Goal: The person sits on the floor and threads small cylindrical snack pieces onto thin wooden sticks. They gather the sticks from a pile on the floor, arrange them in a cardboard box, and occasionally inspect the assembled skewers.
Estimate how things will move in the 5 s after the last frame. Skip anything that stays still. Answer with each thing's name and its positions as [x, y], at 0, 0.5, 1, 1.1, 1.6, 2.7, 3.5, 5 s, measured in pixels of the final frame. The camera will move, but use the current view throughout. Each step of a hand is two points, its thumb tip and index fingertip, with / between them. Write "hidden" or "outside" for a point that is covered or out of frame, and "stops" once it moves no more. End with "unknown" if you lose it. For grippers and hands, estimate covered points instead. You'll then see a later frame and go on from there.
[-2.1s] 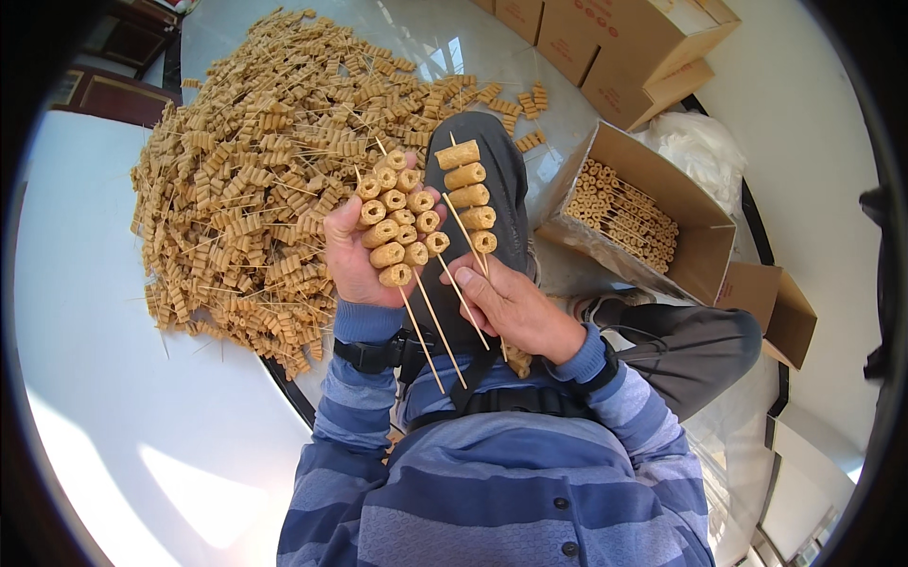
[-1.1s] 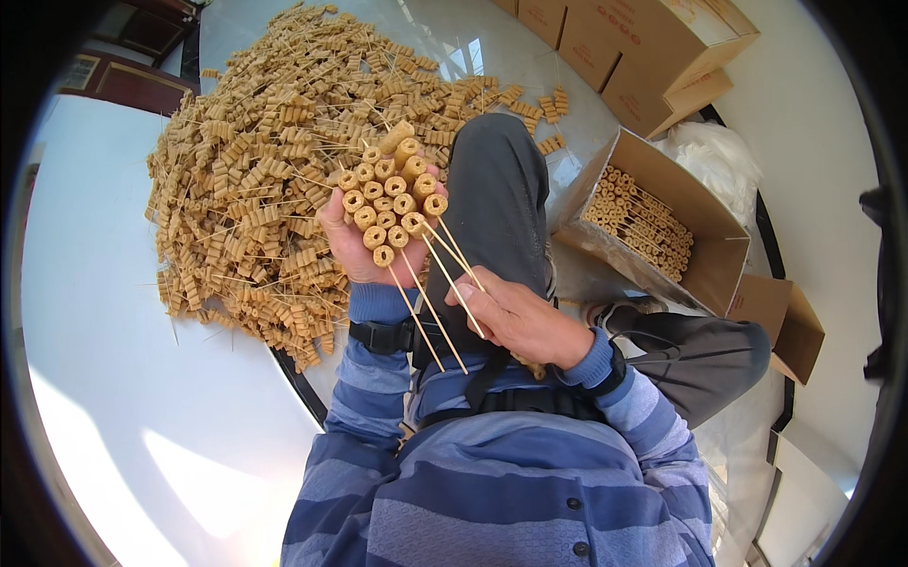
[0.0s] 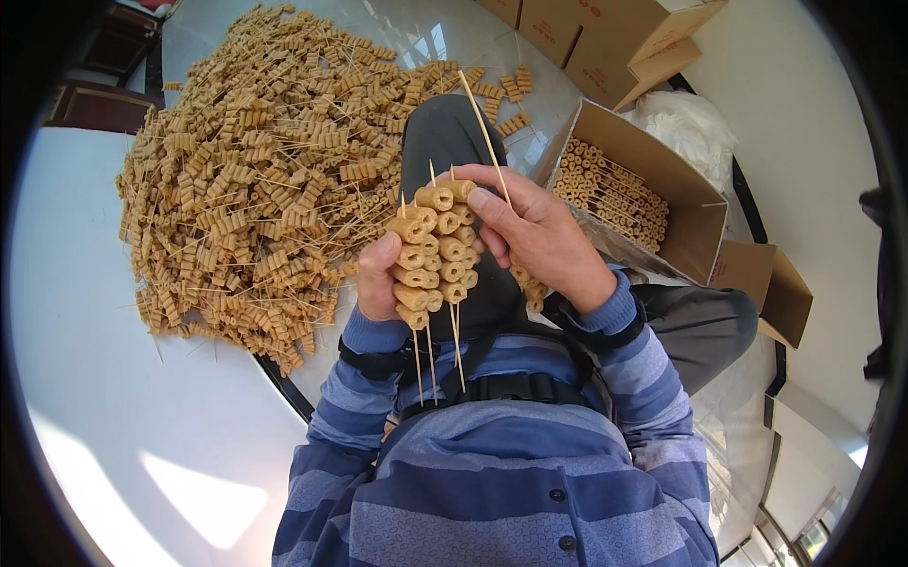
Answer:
bunch of snack skewers: [433, 255] [420, 258] [411, 208] [429, 196] [444, 185] [458, 214] [504, 185] [649, 245]
skewer of snack rolls: [528, 281] [513, 287] [537, 159] [534, 139] [503, 163] hidden hidden hidden
left hand: [382, 236]/[456, 201] [363, 234]/[430, 213] [346, 185]/[428, 157] [359, 170]/[442, 141] [365, 169]/[452, 127] [413, 188]/[478, 155] [440, 178]/[477, 145] [629, 261]/[659, 224]
right hand: [475, 195]/[455, 185] [475, 194]/[449, 190] [608, 147]/[566, 136] [609, 155]/[570, 126] [522, 227]/[525, 163] [435, 290]/[465, 157] [481, 240]/[542, 160] [699, 286]/[715, 248]

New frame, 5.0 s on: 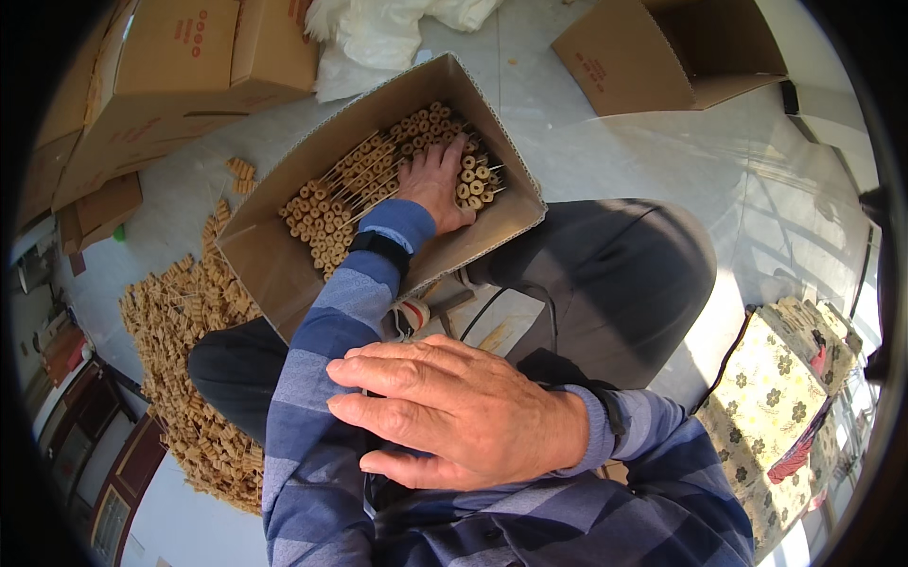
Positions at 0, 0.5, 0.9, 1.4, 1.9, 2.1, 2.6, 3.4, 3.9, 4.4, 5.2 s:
bunch of snack skewers: [468, 173] [469, 174] [470, 175] [466, 176] [455, 187] stops
skewer of snack rolls: hidden hidden hidden hidden hidden hidden hidden [428, 186] [433, 122] [411, 101] [538, 42]
left hand: [468, 213]/[457, 134] [475, 206]/[451, 135] [471, 190]/[448, 147] [452, 182]/[435, 148] [430, 201]/[427, 152] [441, 195]/[435, 150] [412, 206]/[407, 188] [400, 207]/[391, 190] [417, 190]/[410, 175] [436, 219]/[423, 203] [409, 217]/[433, 194]
right hand: [374, 464]/[338, 405] [378, 435]/[352, 387] [380, 421]/[361, 377] [378, 403]/[374, 378] [382, 400]/[372, 374] [381, 399]/[368, 370] [389, 389]/[386, 376] [399, 365]/[400, 340] [438, 187]/[419, 176] [427, 192]/[412, 186] [533, 132]/[480, 127]

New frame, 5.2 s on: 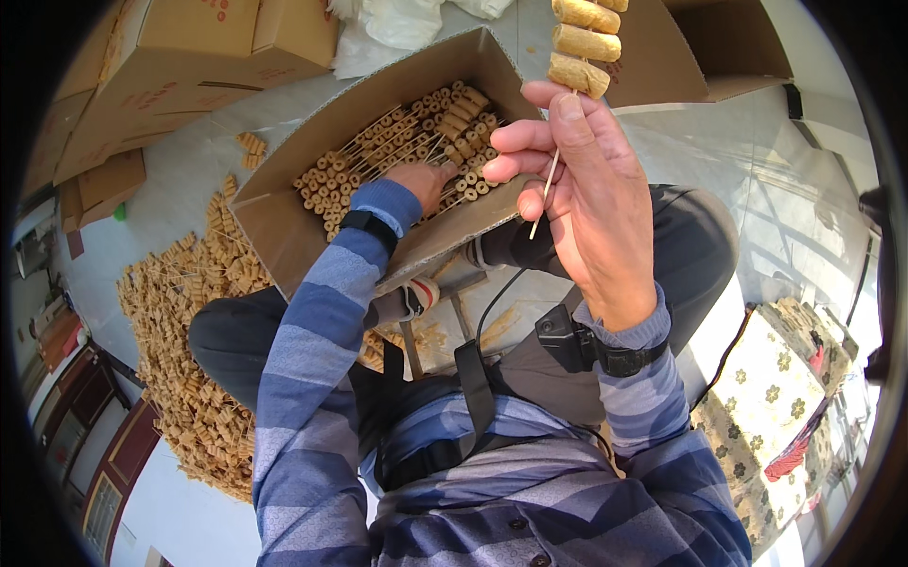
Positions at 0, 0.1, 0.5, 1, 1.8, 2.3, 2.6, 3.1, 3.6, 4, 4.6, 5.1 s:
skewer of snack rolls: [586, 20] [587, 18] [559, 41] [440, 115] [350, 182] [348, 181] [348, 178] [337, 170] [338, 165] [412, 153] [446, 147] hidden
left hand: [426, 193]/[450, 173] [425, 195]/[447, 176] [423, 196]/[435, 181] [384, 82]/[440, 76] [280, 137]/[342, 119] [294, 163]/[351, 139] [328, 178]/[383, 157] [329, 201]/[384, 168] [359, 211]/[376, 166] [397, 182]/[396, 148] [443, 192]/[452, 158] [452, 189]/[458, 159]
right hand: [580, 96]/[525, 92] [580, 97]/[525, 93] [563, 111]/[513, 114] [465, 190]/[440, 202] [402, 269]/[397, 263] [400, 272]/[390, 270] [403, 268]/[386, 270] [398, 270]/[386, 267] [393, 269]/[383, 256] [395, 325]/[405, 300] [401, 331]/[410, 314] [411, 331]/[412, 316]

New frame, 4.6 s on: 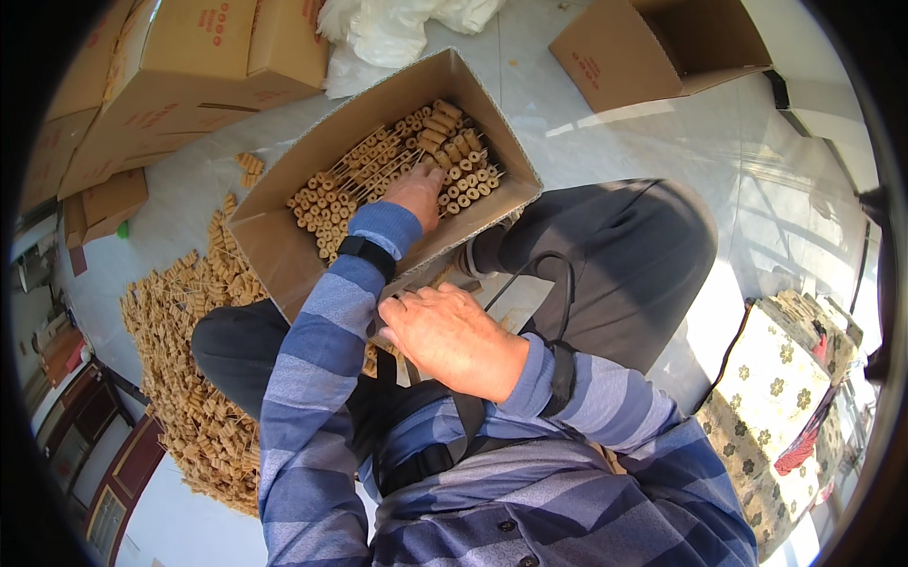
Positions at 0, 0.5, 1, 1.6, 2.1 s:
left hand: [433, 204]/[440, 171] [441, 201]/[446, 172] [424, 155]/[423, 129] [437, 146]/[438, 121] [444, 159]/[448, 140]
right hand: [392, 335]/[400, 319] [402, 335]/[402, 321] [410, 336]/[408, 320] stops

